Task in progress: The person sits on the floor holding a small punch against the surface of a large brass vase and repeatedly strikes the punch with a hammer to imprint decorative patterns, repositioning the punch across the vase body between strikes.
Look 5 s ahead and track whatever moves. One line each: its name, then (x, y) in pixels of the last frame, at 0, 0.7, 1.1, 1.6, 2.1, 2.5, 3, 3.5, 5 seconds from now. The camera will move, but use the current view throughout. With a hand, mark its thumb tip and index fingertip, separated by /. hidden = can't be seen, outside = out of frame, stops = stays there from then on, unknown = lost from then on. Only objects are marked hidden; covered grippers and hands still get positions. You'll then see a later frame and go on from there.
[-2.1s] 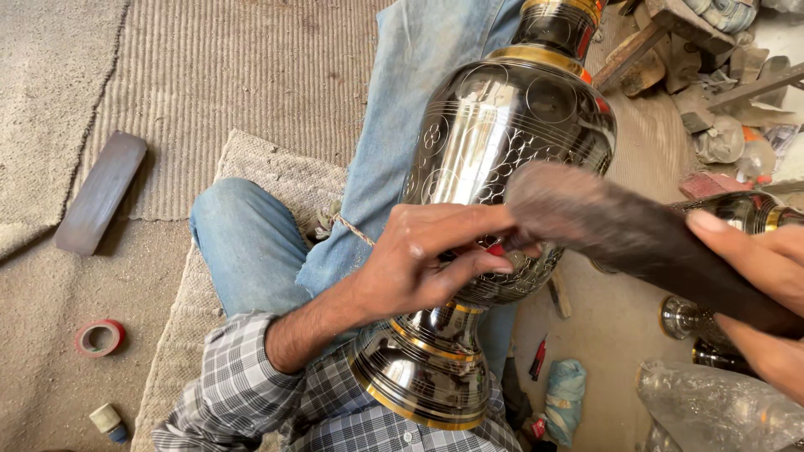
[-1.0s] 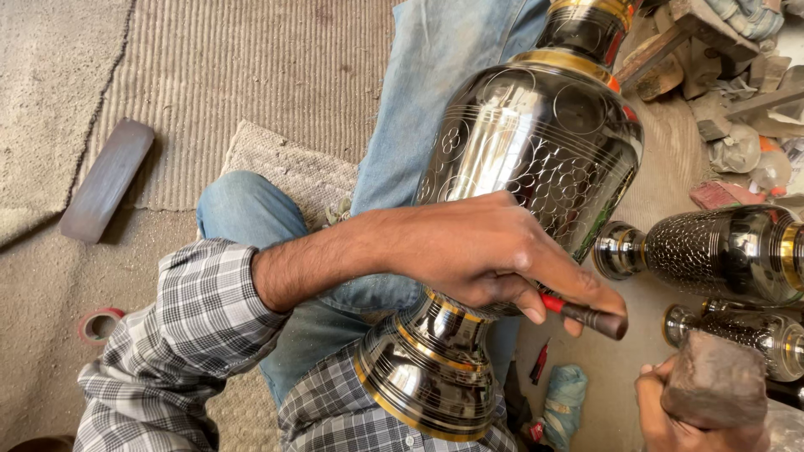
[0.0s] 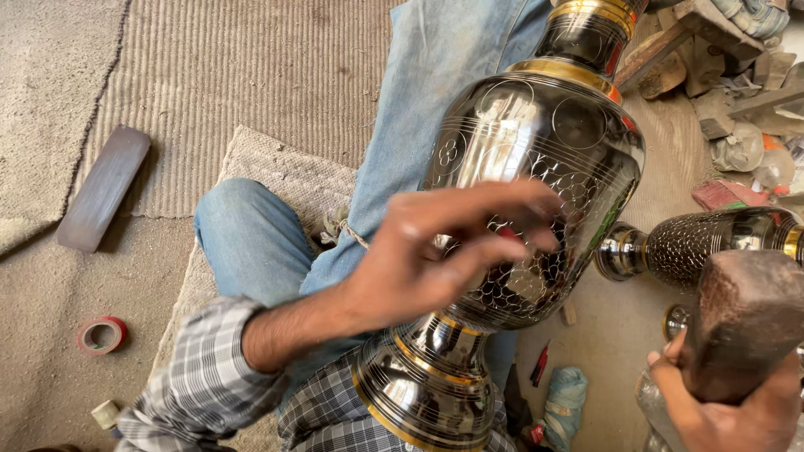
small metal punch with red band: (515, 231) (493, 225) (498, 238) (547, 244) (573, 268) (601, 306) (598, 312) (535, 234) (595, 293)
dark wooden mallet stick: (741, 326) (650, 207) (606, 212) (803, 234) (781, 291) (763, 353) (765, 391) hidden (793, 320)
left hand: (519, 246)/(550, 211) (511, 248)/(492, 190) (516, 253)/(498, 204) (534, 268)/(561, 208) (541, 287)/(591, 238) (536, 294)/(646, 296) (538, 297)/(641, 292) (529, 260)/(548, 200) (556, 301)/(630, 275)
right hand: (666, 359)/(768, 327) (684, 257)/(731, 184) (718, 240)/(673, 169) (737, 306)/(743, 255) (706, 338)/(713, 304) (699, 358)/(732, 341) (706, 355)/(732, 372) (735, 285)/(759, 270) (738, 337)/(757, 275)

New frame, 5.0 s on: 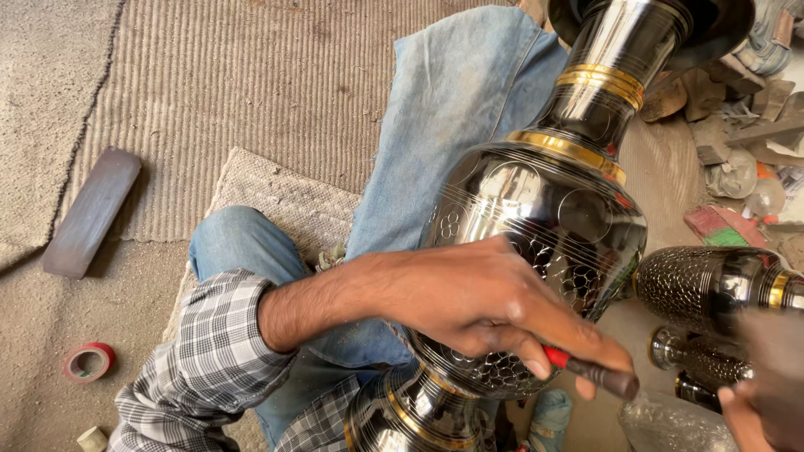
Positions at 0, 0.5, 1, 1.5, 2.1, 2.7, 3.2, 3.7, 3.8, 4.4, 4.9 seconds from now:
small metal punch with red band: (584, 369) (580, 376) (505, 287) (480, 284) (303, 278) (286, 294) (311, 260) (412, 232) (468, 235) (585, 303) (593, 314)
dark wooden mallet stick: (773, 370) (772, 427) (648, 264) (599, 211) (675, 327) (503, 357) (635, 348) (657, 370) (655, 374) (626, 418) (730, 355)
left hand: (546, 370)/(620, 357) (525, 351)/(620, 363) (512, 310)/(520, 248) (497, 313)/(487, 265) (318, 282)/(290, 248) (301, 296)/(275, 263) (329, 272)/(301, 231) (431, 263)/(425, 204) (474, 265)/(480, 199) (543, 307)/(617, 283) (549, 315)/(631, 290)
right hand: (719, 381)/(742, 324) (715, 386)/(740, 335) (706, 310)/(695, 250) (670, 252)/(622, 174) (612, 331)/(648, 309) (481, 362)/(506, 347) (579, 411)/(602, 339) (564, 391)/(602, 359) (568, 387)/(604, 367) (643, 387)/(656, 391) (674, 372)/(687, 377)

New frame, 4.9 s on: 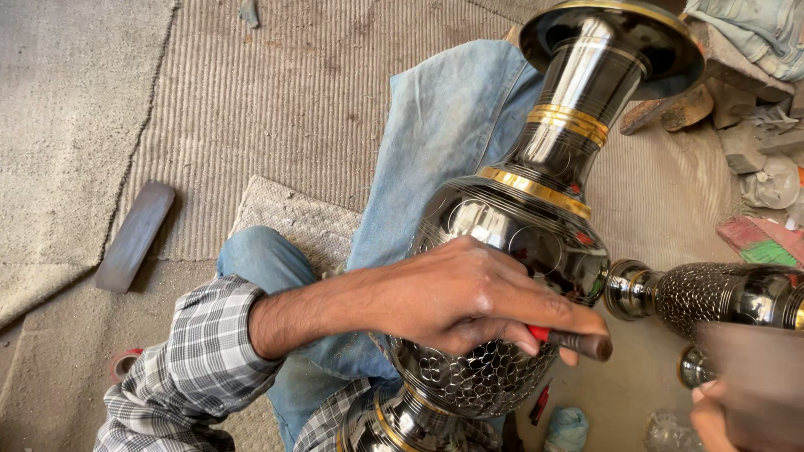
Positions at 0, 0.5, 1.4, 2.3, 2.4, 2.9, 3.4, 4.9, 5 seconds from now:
small metal punch with red band: (563, 339) (537, 310) (487, 288) (579, 355) (581, 368) (575, 389) (590, 347) (598, 319) (589, 324)
dark wooden mallet stick: (758, 379) (674, 324) (783, 264) (699, 417) (726, 421) outside (726, 425) (725, 440) (707, 440)
left hand: (526, 338)/(594, 319) (522, 333)/(553, 287) (506, 307)/(493, 258) (536, 361)/(619, 356) (540, 363)/(628, 361) (510, 364)/(626, 393) (557, 349)/(636, 329) (571, 328)/(630, 297) (556, 341)/(615, 306)
right hand: (696, 396)/(711, 401) (709, 367)/(724, 335) (711, 327)/(732, 306) (687, 410)/(709, 404) (688, 413)/(711, 408) (683, 418)/(710, 424) (678, 409)/(707, 426) (645, 414)/(666, 427) (627, 416)/(645, 426)

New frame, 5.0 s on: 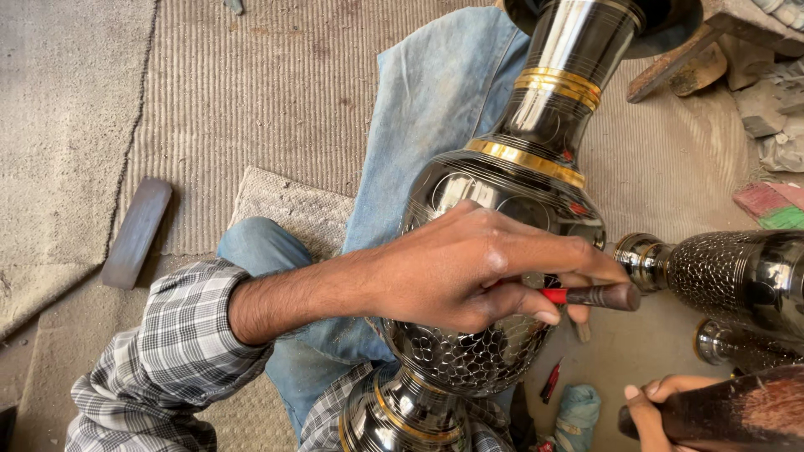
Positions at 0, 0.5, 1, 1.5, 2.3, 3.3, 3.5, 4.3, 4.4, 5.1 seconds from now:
large engraved dark vase with gold bands: (502, 229) (502, 229) (502, 229) (502, 229) (467, 223) (459, 221) (462, 224) (474, 230) (476, 230) (481, 237)
small metal punch with red band: (584, 296) (575, 350) (577, 336) (567, 351) (341, 252) (318, 251) (311, 253) (320, 236) (317, 233) (310, 218)
dark wooden mallet stick: (722, 412) (670, 439) (737, 418) (670, 386) (506, 398) (538, 427) stops
left hand: (551, 315)/(611, 277) (529, 356)/(617, 350) (543, 356)/(623, 335) (522, 329)/(610, 339) (347, 263)/(340, 227) (325, 277)/(319, 236) (323, 270)/(317, 231) (326, 260)/(322, 221) (325, 255)/(320, 219) (318, 235)/(311, 199)
right hand: (639, 391)/(657, 400) (638, 401)/(664, 407) (656, 386)/(691, 384) (660, 380)/(698, 365) (514, 383)/(510, 346) (512, 368)/(488, 282) (510, 363)/(493, 279) (521, 369)/(498, 278) (518, 365)/(497, 276) (533, 346)/(550, 308)

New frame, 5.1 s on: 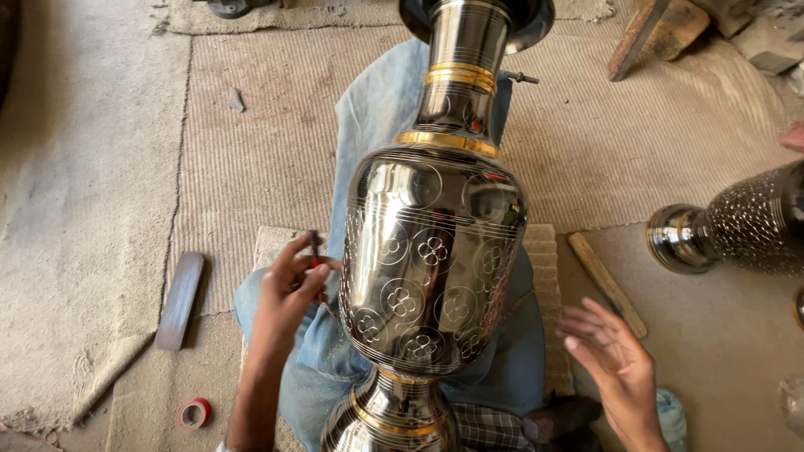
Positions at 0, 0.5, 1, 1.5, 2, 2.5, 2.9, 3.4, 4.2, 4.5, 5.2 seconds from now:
small metal punch with red band: (315, 257) (264, 293) (309, 295) (375, 297) (480, 300) (537, 214) (539, 235) (545, 243) (551, 228) (553, 234) (550, 283)
dark wooden mallet stick: (562, 417) (554, 421) (630, 365) (605, 362) (608, 312) (653, 319) (651, 301) (648, 271) (735, 276) (644, 257) (661, 307)
left hand: (323, 270)/(316, 241) (278, 299)/(264, 270) (334, 377)/(339, 333) (368, 427)/(388, 394) (464, 297)/(493, 258) (517, 244)/(559, 188) (516, 255)/(565, 206) (520, 264)/(574, 218) (527, 248)/(578, 194) (528, 251)/(582, 203) (522, 290)/(579, 275)
right hand: (571, 347)/(581, 302) (578, 433)/(562, 384) (554, 375)/(560, 353) (523, 364)/(540, 335) (537, 358)/(557, 324) (547, 375)/(574, 341) (551, 360)/(591, 330) (576, 332)/(627, 296) (624, 325)/(672, 297) (605, 330)/(644, 294) (549, 362)/(597, 327)

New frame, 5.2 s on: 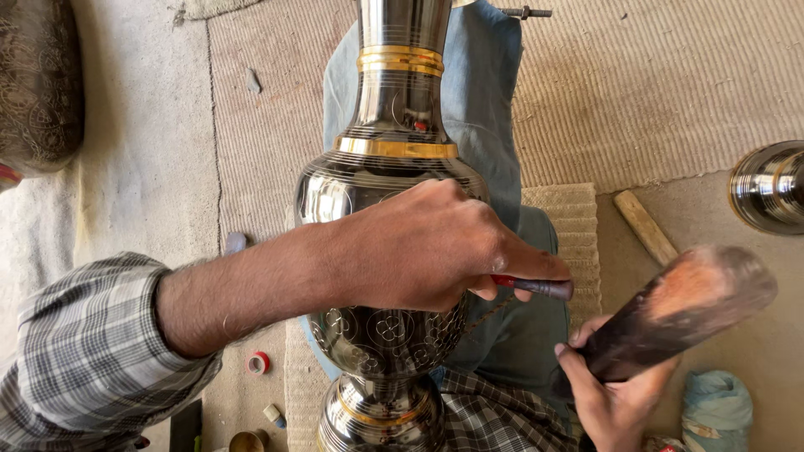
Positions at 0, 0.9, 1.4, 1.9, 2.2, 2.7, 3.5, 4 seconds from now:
small metal punch with red band: (529, 285) (520, 253) (522, 249) (477, 222) (426, 244) (524, 263) (517, 320) (496, 241)
dark wooden mallet stick: (666, 316) (659, 301) (657, 269) (642, 172) (578, 212) (705, 281) (619, 348) (712, 296)
left hand: (498, 291)/(563, 277) (489, 268)/(557, 220) (477, 260)/(542, 223) (452, 238)/(477, 187) (444, 243)/(437, 200) (474, 269)/(545, 237) (487, 310)/(553, 305) (460, 254)/(503, 205)
right hand: (563, 345)/(622, 313) (586, 324)/(674, 298) (594, 309)/(630, 281) (659, 266)/(673, 200) (654, 248)/(610, 163) (614, 323)/(665, 280) (568, 345)/(597, 336) (638, 295)/(682, 280)

